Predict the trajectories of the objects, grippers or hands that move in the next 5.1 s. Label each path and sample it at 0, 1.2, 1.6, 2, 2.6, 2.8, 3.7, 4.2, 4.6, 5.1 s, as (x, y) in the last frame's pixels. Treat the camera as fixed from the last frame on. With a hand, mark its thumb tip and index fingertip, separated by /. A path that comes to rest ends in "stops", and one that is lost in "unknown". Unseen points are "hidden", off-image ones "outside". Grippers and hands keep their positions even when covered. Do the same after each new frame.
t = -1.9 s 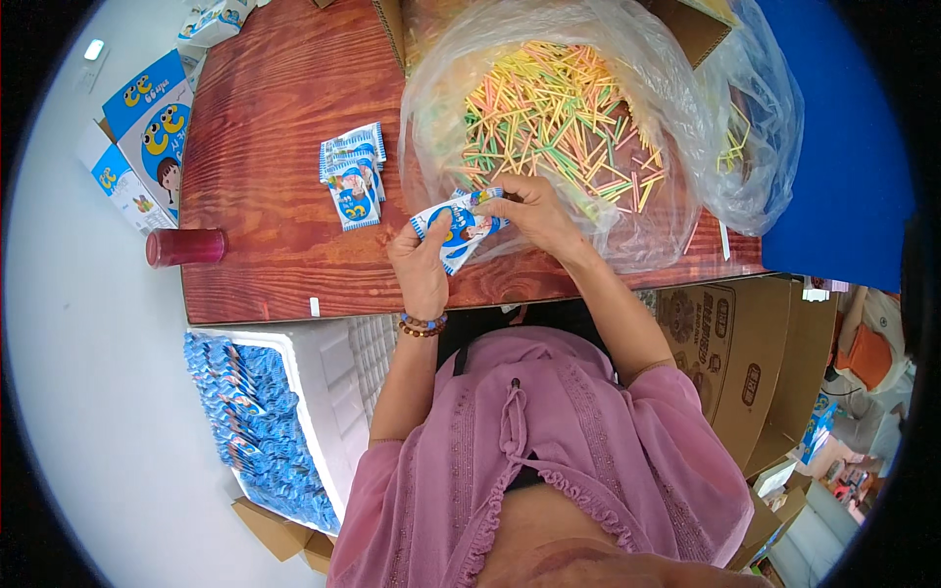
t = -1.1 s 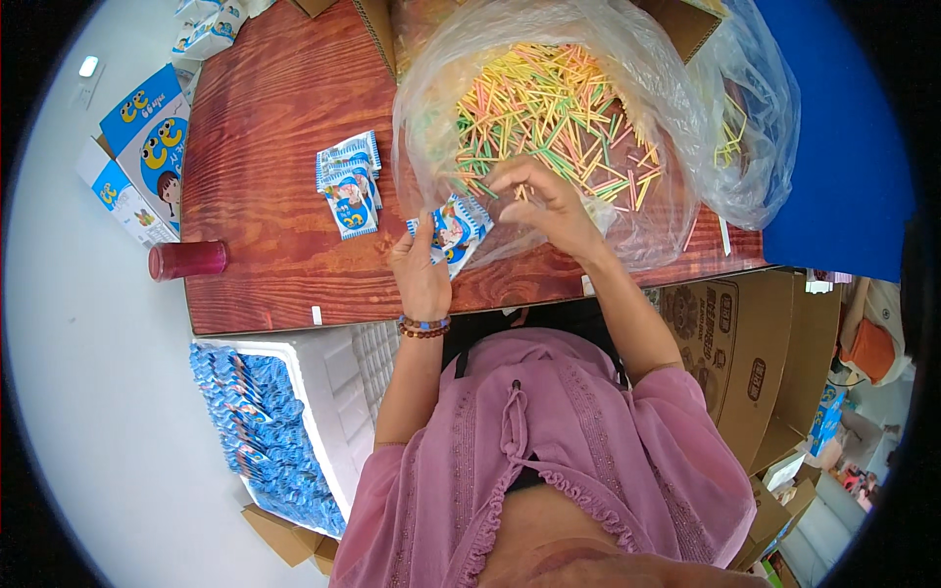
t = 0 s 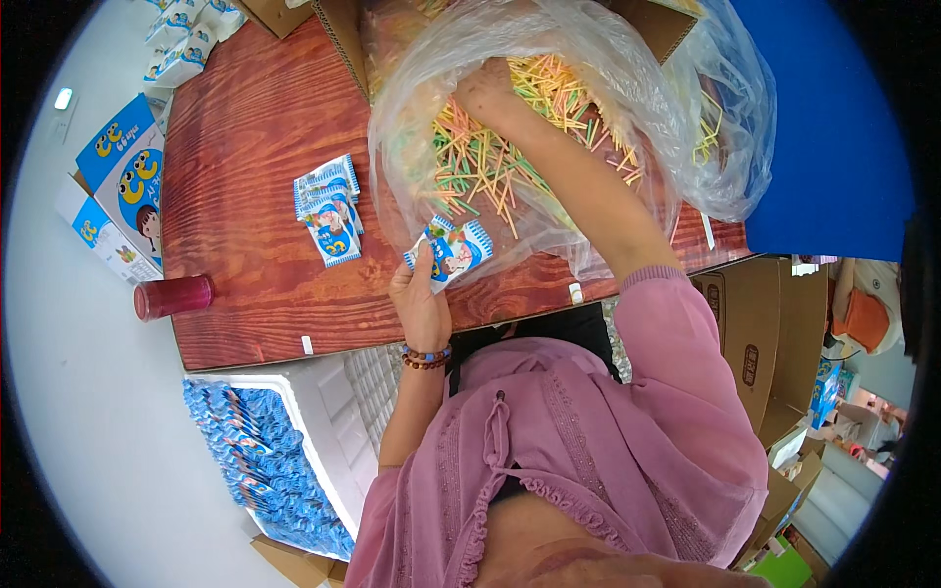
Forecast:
blue and white candy packet: (429, 245) (433, 249) (431, 252) (430, 256) (443, 254) (445, 248) (449, 243) (444, 248) (445, 247) (437, 246)
bunch of yellow candy sticks: hidden (541, 169) (536, 177) (563, 185) (524, 212) hidden hidden hidden hidden hidden
small bunch of mixed-color candy sticks: hidden hidden hidden hidden hidden hidden (575, 198) (572, 183) (491, 201) hidden
left hand: (421, 249)/(432, 243) (421, 253)/(433, 243) (419, 251)/(431, 242) (442, 228)/(455, 225) (446, 230)/(459, 224) (432, 232)/(449, 222) (417, 241)/(433, 229) (430, 236)/(447, 228) (426, 235)/(446, 222) (427, 235)/(439, 216)
right hand: (444, 71)/(443, 50) (528, 173)/(522, 159) (526, 183)/(523, 176) (577, 169)/(564, 158) (529, 208)/(518, 204) (503, 224)/(481, 203) (595, 197)/(592, 191) (570, 182)/(566, 182) (491, 214)/(484, 205) (489, 241)/(488, 228)

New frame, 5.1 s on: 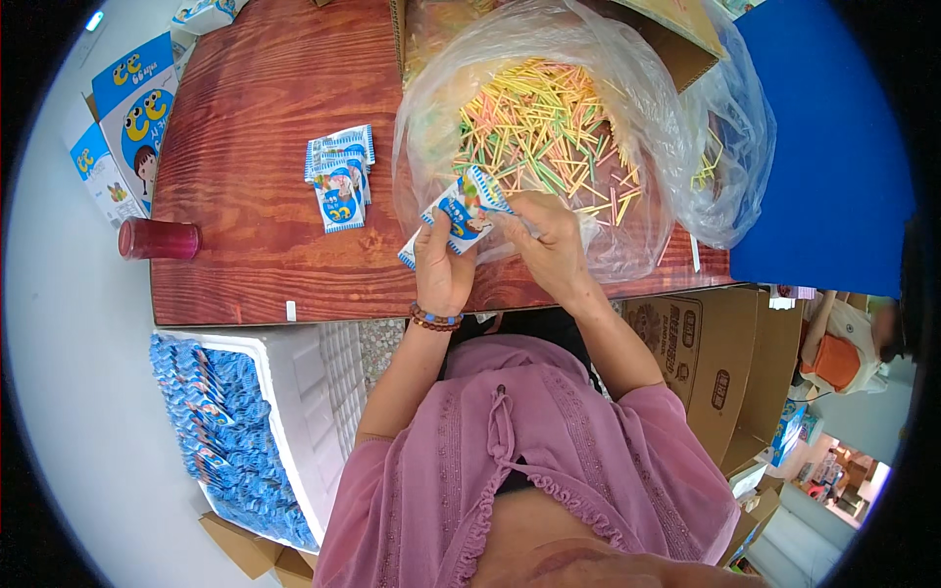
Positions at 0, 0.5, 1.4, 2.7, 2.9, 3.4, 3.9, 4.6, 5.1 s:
blue and white candy packet: (454, 218) (454, 220) (340, 209) (348, 206) stops
blue and white candy packet: (466, 231) (466, 231) (466, 231) (440, 222) (439, 225) (436, 229) (427, 236) (424, 237) (418, 236)
left hand: (438, 211)/(452, 195) (442, 221)/(431, 196) (351, 223)/(316, 205) (439, 223)/(441, 217) (436, 224)/(441, 219) (428, 219)/(441, 219) (433, 223)/(448, 222) stops
right hand: (501, 224)/(501, 212) (494, 219)/(484, 212) (434, 209)/(433, 191) (474, 220)/(465, 212) (475, 222)/(468, 216) (489, 245)/(480, 217) (502, 240)/(487, 227) (486, 64)/(487, 51) (487, 61)/(486, 39)

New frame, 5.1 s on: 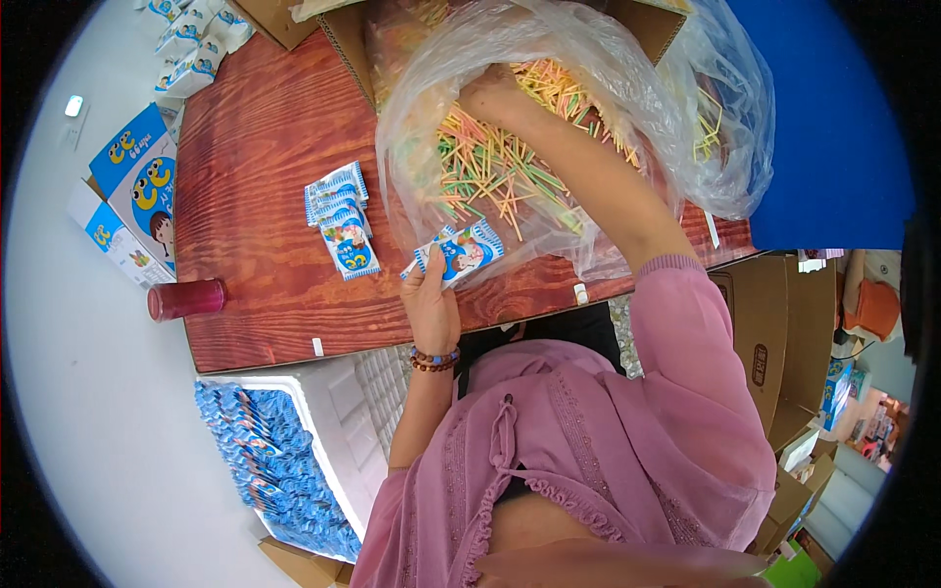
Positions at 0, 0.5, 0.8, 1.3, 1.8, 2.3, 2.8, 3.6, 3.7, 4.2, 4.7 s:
blue and white candy packet: (432, 254) (433, 254) (436, 254) (436, 254) (437, 253) (436, 251) (437, 254) (455, 246) (454, 245) (416, 236) (392, 251)
bunch of yellow candy sticks: hidden (522, 90) (551, 159) (533, 183) (516, 197) (534, 185) (561, 170) (525, 201) (516, 203) hidden hidden
left hand: (434, 253)/(444, 246) (434, 255)/(445, 249) (441, 254)/(451, 246) (440, 256)/(449, 249) (441, 255)/(449, 248) (439, 251)/(450, 245) (444, 235)/(457, 232) (453, 230)/(471, 223) (448, 230)/(465, 222) (400, 246)/(418, 222) (376, 268)/(375, 254)
right hand: (463, 70)/(457, 48) (525, 109)/(519, 101) (538, 166)/(527, 158) (529, 187)/(520, 175) (525, 201)/(511, 187) (526, 188)/(524, 180) (565, 158)/(548, 151) (522, 198)/(511, 192) (505, 206)/(491, 191) (449, 244)/(438, 205) (407, 246)/(410, 239)

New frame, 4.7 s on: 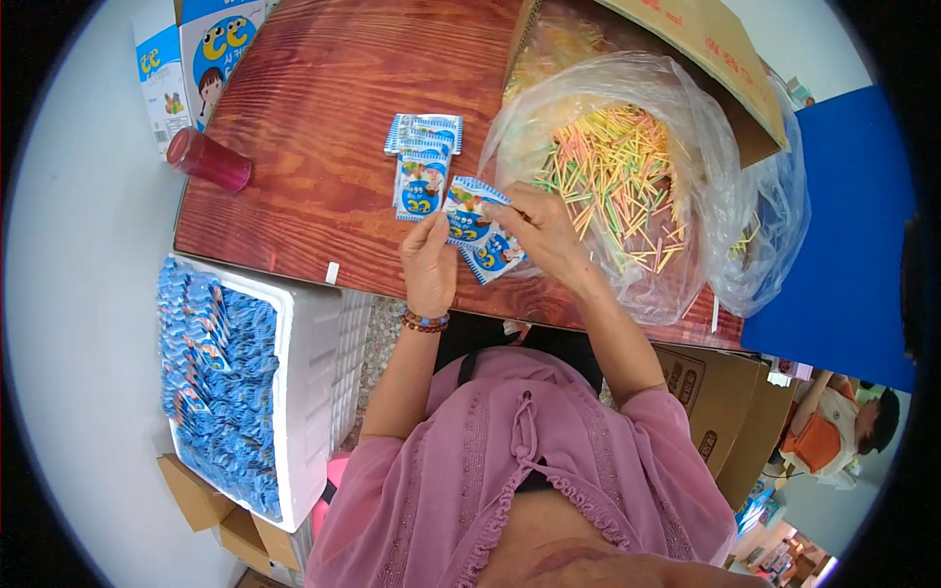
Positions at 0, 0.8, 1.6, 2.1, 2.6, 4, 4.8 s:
blue and white candy packet: (473, 212) (419, 197) stops
blue and white candy packet: (493, 253) (493, 253) (475, 224) (482, 225) (469, 229) (472, 234) (468, 238)
left hand: (442, 221)/(447, 208) (453, 234)/(433, 213) (489, 227)/(487, 222) (504, 222)/(506, 217) (498, 215)/(510, 218) (491, 222)/(506, 224) (494, 226)/(507, 227)
right hand: (493, 213)/(492, 209) (514, 227)/(518, 209) (541, 213)/(537, 210) (550, 224)/(551, 225) (572, 223)/(565, 217) (567, 114)/(570, 99) (622, 154)/(613, 154)

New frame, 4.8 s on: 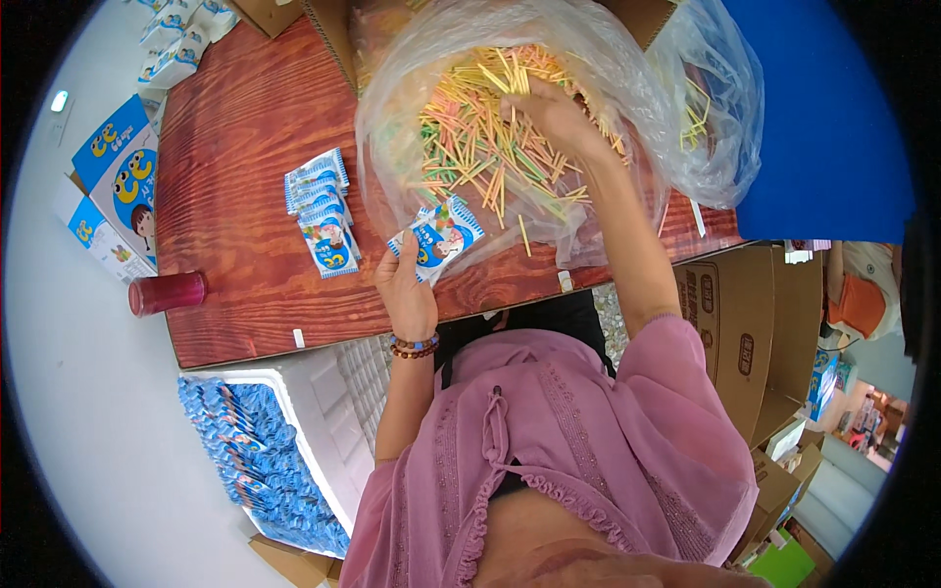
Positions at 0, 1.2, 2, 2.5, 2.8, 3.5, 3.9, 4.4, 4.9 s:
blue and white candy packet: (419, 240) (419, 241) (433, 233) (435, 227) (426, 234) (406, 245) (423, 232) (398, 243) (335, 255)
bunch of yellow candy sticks: (509, 76) (539, 169) hidden hidden hidden hidden hidden hidden hidden
few pale candy sticks: hidden hidden hidden (521, 225) (501, 193) hidden hidden hidden hidden
left hand: (407, 237)/(421, 231) (428, 218)/(444, 212) (427, 221)/(442, 211) (408, 230)/(423, 216) (401, 238)/(417, 223) (383, 253)/(399, 228) (372, 256)/(381, 233) (403, 254)/(393, 240) (348, 260)/(314, 250)
right hand: (510, 97)/(504, 100) (553, 157)/(543, 148) (501, 204)/(486, 177) (531, 227)/(538, 219) (512, 193)/(508, 185) (428, 233)/(417, 217) (461, 232)/(454, 214) (415, 237)/(416, 234) (354, 226)/(368, 221)

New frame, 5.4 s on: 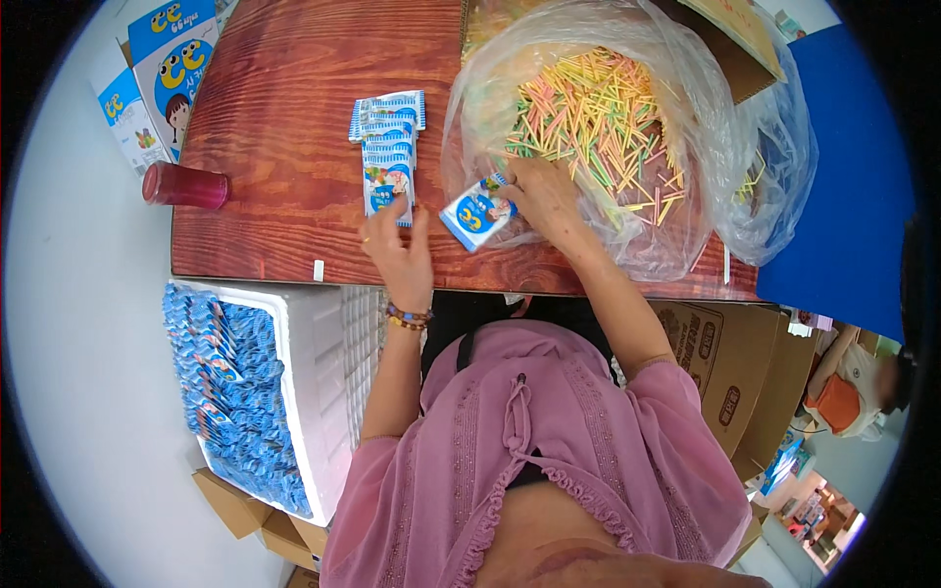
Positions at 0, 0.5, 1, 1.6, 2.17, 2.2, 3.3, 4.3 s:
blue and white candy packet: (479, 212) (488, 212) (470, 193) (489, 198) (495, 209) (496, 209) (477, 211) (476, 207)
left hand: (425, 220)/(404, 199) (468, 218)/(449, 209) (472, 204)/(467, 194) (476, 196)/(486, 196) (480, 195)/(497, 197) (480, 195)/(497, 198) (463, 199)/(482, 202) (461, 201)/(480, 203)
right hand: (503, 194)/(514, 185) (516, 187)/(516, 179) (524, 182)/(518, 176) (535, 191)/(531, 193) (528, 242)/(515, 214) (530, 240)/(516, 215) (577, 66)/(579, 50) (602, 92)/(598, 90)

